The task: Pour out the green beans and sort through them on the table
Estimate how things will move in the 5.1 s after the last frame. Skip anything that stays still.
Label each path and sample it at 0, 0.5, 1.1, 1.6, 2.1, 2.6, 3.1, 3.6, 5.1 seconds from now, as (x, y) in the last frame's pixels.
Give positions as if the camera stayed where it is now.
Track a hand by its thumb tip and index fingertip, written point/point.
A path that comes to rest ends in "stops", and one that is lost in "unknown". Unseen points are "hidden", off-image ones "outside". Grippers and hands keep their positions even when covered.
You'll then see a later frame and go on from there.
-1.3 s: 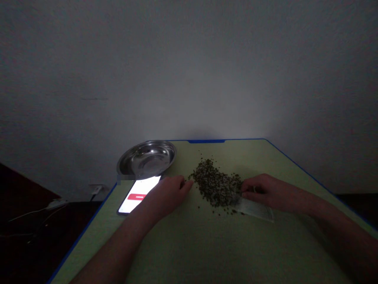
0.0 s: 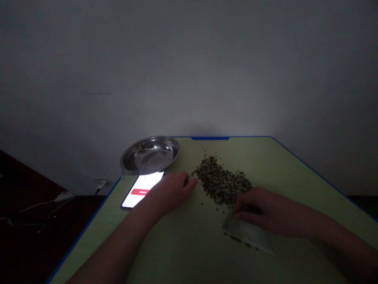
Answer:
clear plastic protractor: (248, 230) (243, 249) (240, 280) outside (243, 215) (233, 187) (224, 172) (195, 167) (215, 196)
pile of green beans: (222, 182) (222, 182) (222, 182) (222, 182) (222, 182) (219, 177) (220, 179) (220, 179) (217, 175)
left hand: (197, 179)/(186, 191) (198, 180)/(187, 191) (198, 181)/(188, 191) (198, 182)/(188, 191) (197, 182)/(188, 192) (195, 179)/(187, 190) (192, 178)/(187, 189) (188, 174)/(185, 183) (182, 155)/(178, 178)
right hand: (238, 217)/(242, 223) (233, 234)/(237, 239) (225, 267)/(227, 268) (228, 279)/(228, 277) (235, 205)/(240, 213) (227, 176)/(229, 180) (215, 162)/(217, 164) (193, 162)/(196, 162) (224, 190)/(218, 198)

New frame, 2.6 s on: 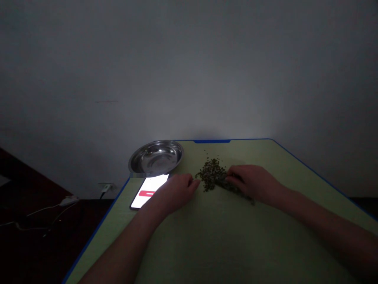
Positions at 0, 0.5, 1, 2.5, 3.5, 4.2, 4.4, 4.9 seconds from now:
clear plastic protractor: (236, 188) (227, 173) (199, 169) (218, 196) (226, 196) (231, 199) (234, 193) (261, 200)
left hand: (199, 180)/(191, 191) (196, 180)/(191, 190) (192, 176)/(190, 184) (187, 157)/(183, 178) (190, 160)/(185, 180) (192, 161)/(187, 179) (193, 162)/(188, 180) (195, 164)/(189, 182)
right hand: (229, 178)/(231, 181) (217, 164)/(220, 166) (196, 164)/(199, 164) (227, 190)/(222, 198) (234, 195)/(228, 196) (232, 191)/(227, 194) (235, 189)/(230, 193) (257, 194)/(259, 201)

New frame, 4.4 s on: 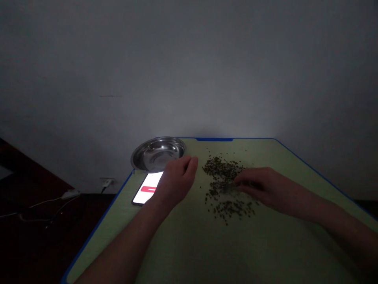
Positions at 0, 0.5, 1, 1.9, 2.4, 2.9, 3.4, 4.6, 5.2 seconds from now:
clear plastic protractor: (237, 192) (264, 200) (262, 208) (245, 216) (238, 212) (231, 208) (220, 209) (228, 185) (209, 193)
pile of green beans: (227, 181) (227, 181) (227, 181) (227, 181) (227, 181) (227, 181) (227, 181) (225, 180) (231, 173)
left hand: (196, 159)/(191, 177) (199, 161)/(192, 179) (199, 161)/(192, 179) (201, 163)/(192, 180) (199, 163)/(191, 178) (202, 166)/(193, 181) (202, 165)/(192, 180) (200, 163)/(192, 179) (197, 160)/(190, 176)
right hand: (238, 187)/(233, 191) (260, 193)/(262, 200) (257, 200)/(259, 206) (241, 205)/(246, 213) (236, 204)/(240, 211) (231, 200)/(235, 206) (217, 201)/(216, 204) (222, 177)/(225, 182) (192, 173)/(193, 176)

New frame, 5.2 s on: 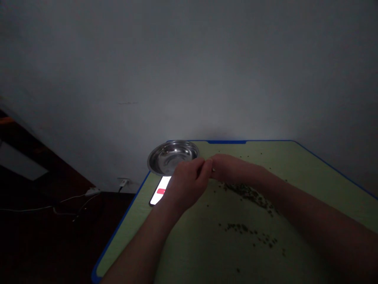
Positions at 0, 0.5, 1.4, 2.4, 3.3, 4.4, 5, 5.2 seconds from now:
clear plastic protractor: (223, 196) (205, 202) (235, 238) (270, 221) (266, 278) (314, 262) (304, 280) (296, 281)
left hand: (211, 163)/(205, 179) (211, 164)/(205, 180) (215, 166)/(205, 182) (217, 168)/(209, 183) (220, 170)/(210, 186) (223, 173)/(213, 188) (227, 178)/(214, 192) (229, 179)/(217, 194)
right hand: (205, 176)/(206, 179) (203, 197)/(199, 196) (234, 229)/(228, 235) (264, 210)/(259, 215) (254, 260)/(247, 261) (307, 242)/(298, 243) (287, 252)/(280, 256) (280, 253)/(278, 261)

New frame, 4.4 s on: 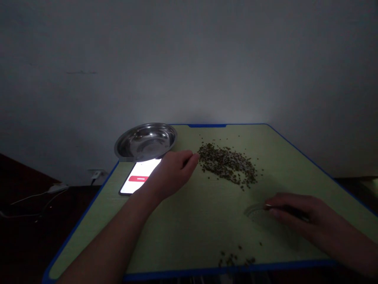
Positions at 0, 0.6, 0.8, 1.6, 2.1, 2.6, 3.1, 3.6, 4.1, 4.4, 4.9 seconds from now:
clear plastic protractor: (273, 225) (264, 240) (258, 243) (233, 254) (248, 241) (265, 202) (269, 152) (269, 172) (263, 189) (249, 196) (264, 189)
left hand: (200, 157)/(189, 173) (204, 161)/(190, 176) (205, 162)/(193, 178) (206, 164)/(193, 179) (203, 164)/(191, 178) (203, 164)/(190, 179) (203, 164)/(191, 178) (202, 162)/(189, 176) (204, 162)/(191, 177) stops
right hand: (269, 211)/(262, 212) (253, 221)/(247, 225) (247, 223)/(245, 229) (228, 247)/(225, 249) (248, 228)/(244, 229) (266, 193)/(267, 203) (267, 144)/(265, 151) (266, 163)/(270, 168) (258, 178)/(268, 183) (245, 184)/(254, 189) (256, 179)/(265, 187)

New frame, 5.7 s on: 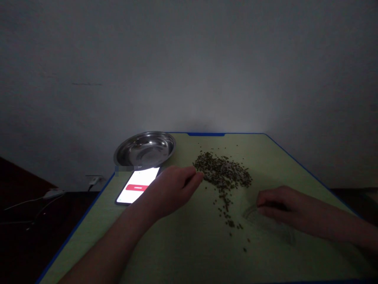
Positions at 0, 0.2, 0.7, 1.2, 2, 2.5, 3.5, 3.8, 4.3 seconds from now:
clear plastic protractor: (269, 223) (268, 240) (263, 231) (255, 221) (252, 223) (252, 215) (230, 221) (241, 225) (240, 237)
right hand: (257, 211)/(268, 221) (255, 226)/(267, 237) (250, 215)/(260, 226) (244, 208)/(248, 218) (241, 209)/(246, 218) (241, 204)/(243, 211) (220, 211)/(225, 217) (229, 214)/(237, 221) (229, 223)/(233, 230)

